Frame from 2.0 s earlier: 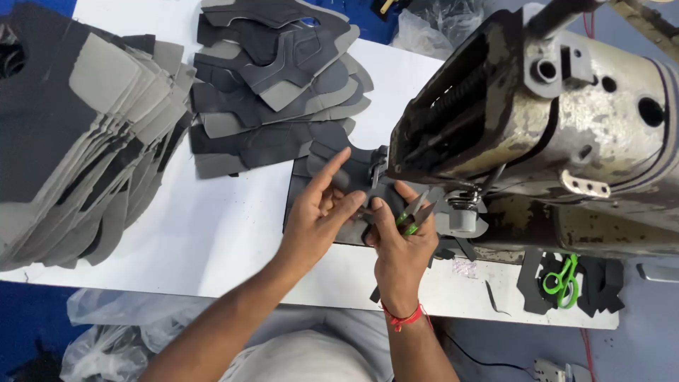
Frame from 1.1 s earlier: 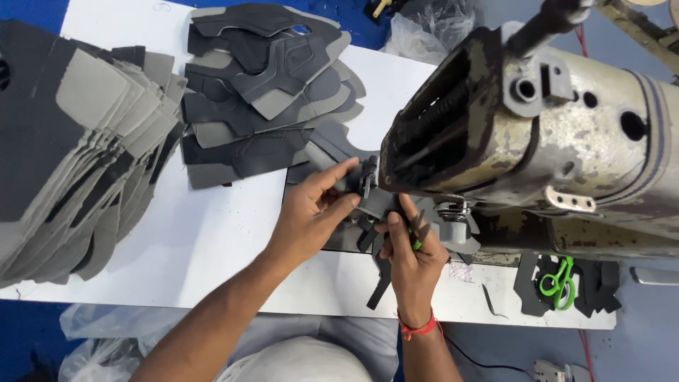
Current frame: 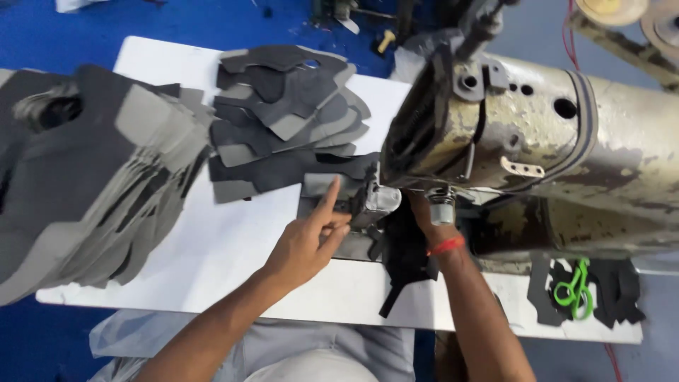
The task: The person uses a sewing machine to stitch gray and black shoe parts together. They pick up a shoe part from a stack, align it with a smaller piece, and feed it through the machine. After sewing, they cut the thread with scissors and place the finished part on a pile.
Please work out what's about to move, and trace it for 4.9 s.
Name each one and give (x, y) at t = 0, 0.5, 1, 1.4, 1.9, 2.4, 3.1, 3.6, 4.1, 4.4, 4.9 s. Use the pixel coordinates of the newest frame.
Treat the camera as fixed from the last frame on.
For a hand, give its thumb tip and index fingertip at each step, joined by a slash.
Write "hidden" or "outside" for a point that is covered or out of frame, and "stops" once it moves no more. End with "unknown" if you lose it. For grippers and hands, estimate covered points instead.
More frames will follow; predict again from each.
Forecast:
green-handled thread snips: hidden hidden (389, 302) (367, 302) (358, 306) (332, 312) (447, 315) (493, 346) (370, 289) (366, 293) (435, 288)
gray and black shoe upper: (342, 175) (324, 165) stops
gray and black shoe upper: (64, 170) (64, 170) (64, 170) (64, 170) (6, 170) outside (376, 284) (349, 280) (342, 282) (336, 290) (344, 288)
small black Y-shaped piece: hidden hidden (339, 271) (313, 282) (309, 296) (286, 305) (401, 307) (496, 308) (329, 262) (324, 261) (315, 250)
left hand: (345, 231)/(334, 178) (314, 268)/(322, 261) (333, 262)/(327, 259) outside outside outside (324, 274)/(328, 268) (324, 267)/(321, 244) (329, 292)/(320, 254) (316, 279)/(315, 260) (305, 273)/(308, 253)
right hand: (407, 186)/(408, 181) (421, 231)/(413, 218) (370, 295)/(359, 279) (343, 299)/(338, 291) (333, 309)/(328, 304) (306, 318)/(300, 313) (417, 309)/(417, 313) (499, 322)/(513, 305) (346, 287)/(347, 271) (341, 288)/(340, 274) (414, 276)/(409, 267)

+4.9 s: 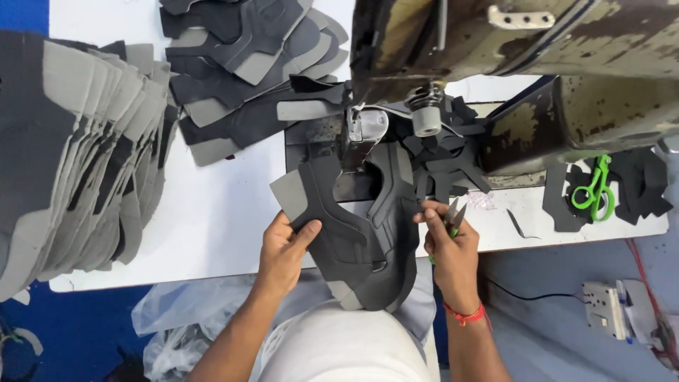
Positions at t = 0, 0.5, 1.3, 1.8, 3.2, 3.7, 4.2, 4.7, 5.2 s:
green-handled thread snips: (454, 221) (406, 229) (403, 230) (401, 229) (402, 233) (414, 262) (419, 255) (417, 255) (424, 241)
gray and black shoe upper: (355, 231) (350, 229) (348, 229) (352, 233) (354, 233) (365, 242) (368, 241) (368, 242) (369, 228)
small black Y-shaped piece: (321, 199) (318, 194) (317, 195) (329, 200) (334, 207) (350, 217) (355, 215) (357, 209) (359, 191)
left hand: (314, 224)/(315, 204) (315, 215)/(305, 201) (316, 215)/(303, 203) (322, 220)/(315, 205) (341, 229)/(334, 216) (331, 219)/(324, 195) (333, 214)/(331, 195) (338, 203)/(332, 195) (349, 161)/(342, 163)
right hand: (430, 211)/(423, 203) (383, 227)/(372, 213) (379, 225)/(367, 215) (369, 228)/(365, 218) (370, 237)/(370, 229) (382, 253)/(386, 241) (386, 252)/(388, 243) (383, 252)/(385, 243) (389, 236)/(391, 230)

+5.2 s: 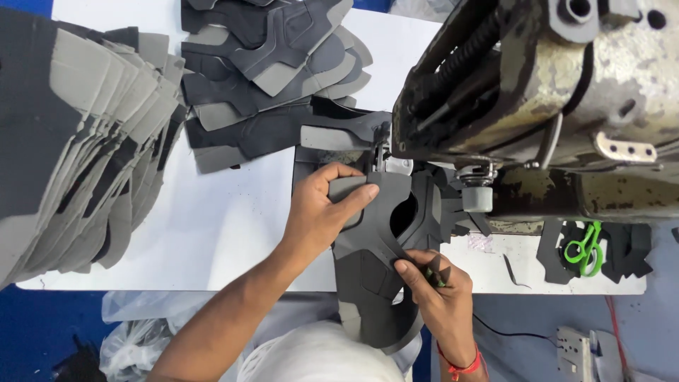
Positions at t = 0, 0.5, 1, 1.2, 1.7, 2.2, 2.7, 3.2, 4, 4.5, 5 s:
green-handled thread snips: (436, 276) (438, 267) (441, 242) (441, 231) (431, 206) (427, 200) (417, 209) (419, 199) (469, 273) (482, 251) (453, 253)
gray and black shoe upper: (380, 255) (378, 238) (381, 226) (379, 215) (367, 183) (352, 187) (331, 205) (336, 185) (390, 190) (408, 180) (410, 171)
small black Y-shaped piece: (377, 218) (378, 209) (381, 196) (378, 186) (386, 173) (389, 169) (380, 174) (384, 157) (356, 114) (334, 103) (342, 81)
left hand: (374, 189)/(364, 187) (375, 178)/(367, 175) (362, 201)/(354, 186) (359, 189)/(354, 179) (364, 146)/(367, 124) (371, 156)/(368, 123) (371, 187)/(355, 149) (368, 180)/(361, 132) (369, 154)/(352, 118) (370, 153)/(345, 120) (368, 145)/(350, 108)
right hand: (400, 266)/(402, 259) (401, 259)/(404, 253) (404, 234)/(404, 231) (403, 225)/(403, 225) (396, 200)/(396, 211) (391, 192)/(385, 198) (385, 201)/(375, 205) (386, 186)/(376, 195) (432, 249)/(442, 225) (438, 230)/(449, 203) (421, 238)/(432, 234)

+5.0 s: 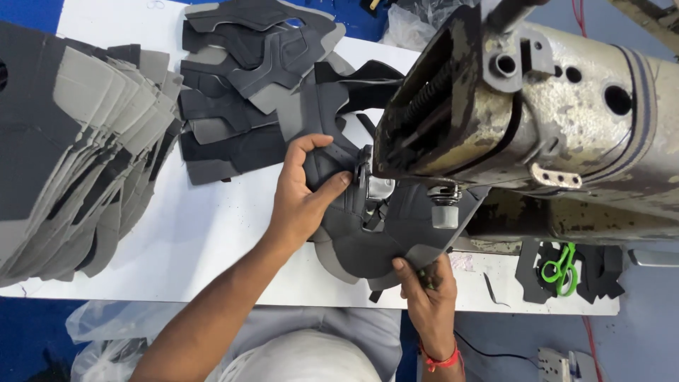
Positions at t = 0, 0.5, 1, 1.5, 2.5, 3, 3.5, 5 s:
green-handled thread snips: (428, 279) (487, 266) (457, 306) (440, 324) (305, 204) (306, 180) (374, 292) (427, 216)
gray and black shoe upper: (362, 86) (362, 86) (223, 102) (218, 64) (291, 74) (309, 68) (276, 75) (276, 75)
gray and black shoe upper: (371, 207) (346, 231) (346, 231) (346, 231) (346, 231) (346, 231) (370, 213) (353, 183)
left hand: (348, 176)/(332, 143) (343, 263)/(342, 222) (247, 142)/(270, 136) (198, 124)/(219, 29) (308, 147)/(274, 27) (300, 143)/(274, 12) (332, 211)/(329, 172) (365, 204)/(347, 163)
right hand: (399, 264)/(409, 260) (461, 242)/(476, 228) (499, 295)/(441, 273) (452, 311)/(431, 298) (266, 189)/(294, 179) (272, 179)/(285, 180) (337, 289)/(352, 245) (396, 196)/(397, 204)

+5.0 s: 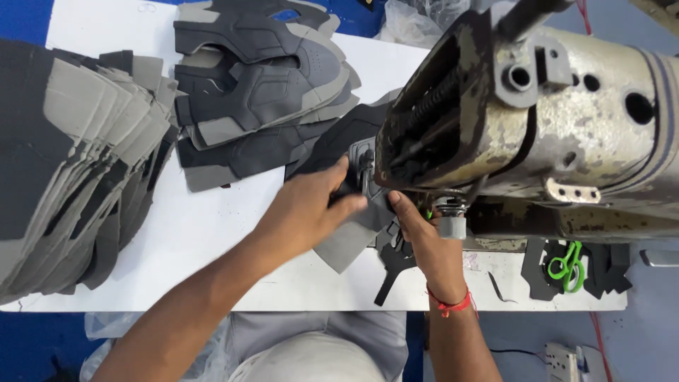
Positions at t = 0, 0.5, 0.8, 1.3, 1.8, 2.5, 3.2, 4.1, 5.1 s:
green-handled thread snips: (429, 214) (429, 213) (430, 212) (430, 210) (435, 228) (425, 226) hidden hidden (420, 290)
gray and black shoe upper: (350, 180) (353, 180) (352, 179) (364, 193) (378, 201) (350, 194) (357, 160) (337, 134) (342, 159)
left hand: (363, 204)/(344, 160) (346, 192)/(333, 166) (356, 207)/(338, 163) (356, 188)/(352, 143) (358, 230)/(372, 135) (346, 202)/(352, 209) (358, 183)/(355, 186) (324, 259)/(323, 243) (343, 277)/(331, 277)
right hand: (396, 194)/(397, 202) (393, 192)/(400, 205) (393, 191)/(400, 196) (391, 196)/(397, 184) (407, 207)/(405, 193) (394, 217)/(397, 194) (431, 201)/(433, 189) (385, 144)/(372, 133) (398, 284)/(399, 263)

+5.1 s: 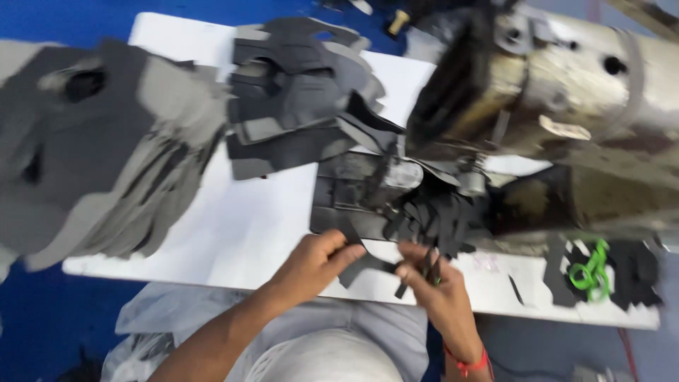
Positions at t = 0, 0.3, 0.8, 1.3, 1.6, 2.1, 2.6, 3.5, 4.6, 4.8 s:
green-handled thread snips: (431, 268) (417, 273) (410, 289) (380, 288) (471, 298) (423, 283) (399, 269) (410, 271) (431, 270) (417, 271)
gray and black shoe upper: (69, 149) (69, 149) (73, 119) (304, 220) (393, 259) (377, 260) (375, 259) (363, 261) stops
small black Y-shaped piece: (363, 262) (361, 263) (356, 269) (362, 260) (366, 255) (373, 246) (361, 234) (348, 226) stops
left hand: (359, 250)/(348, 254) (180, 151)/(185, 141) (44, 116)/outside (250, 240)/(248, 216) (344, 250)/(345, 228) (360, 256)/(357, 228) (359, 258)/(353, 234) (339, 239)/(341, 235) stops
right hand: (411, 261)/(412, 244) (390, 271)/(385, 265) (384, 286)/(378, 281) (366, 293)/(357, 281) (449, 285)/(449, 291) (403, 269)/(407, 255) (375, 262)/(377, 248) (393, 275)/(384, 250) (415, 258)/(406, 248) (394, 264)/(384, 250)

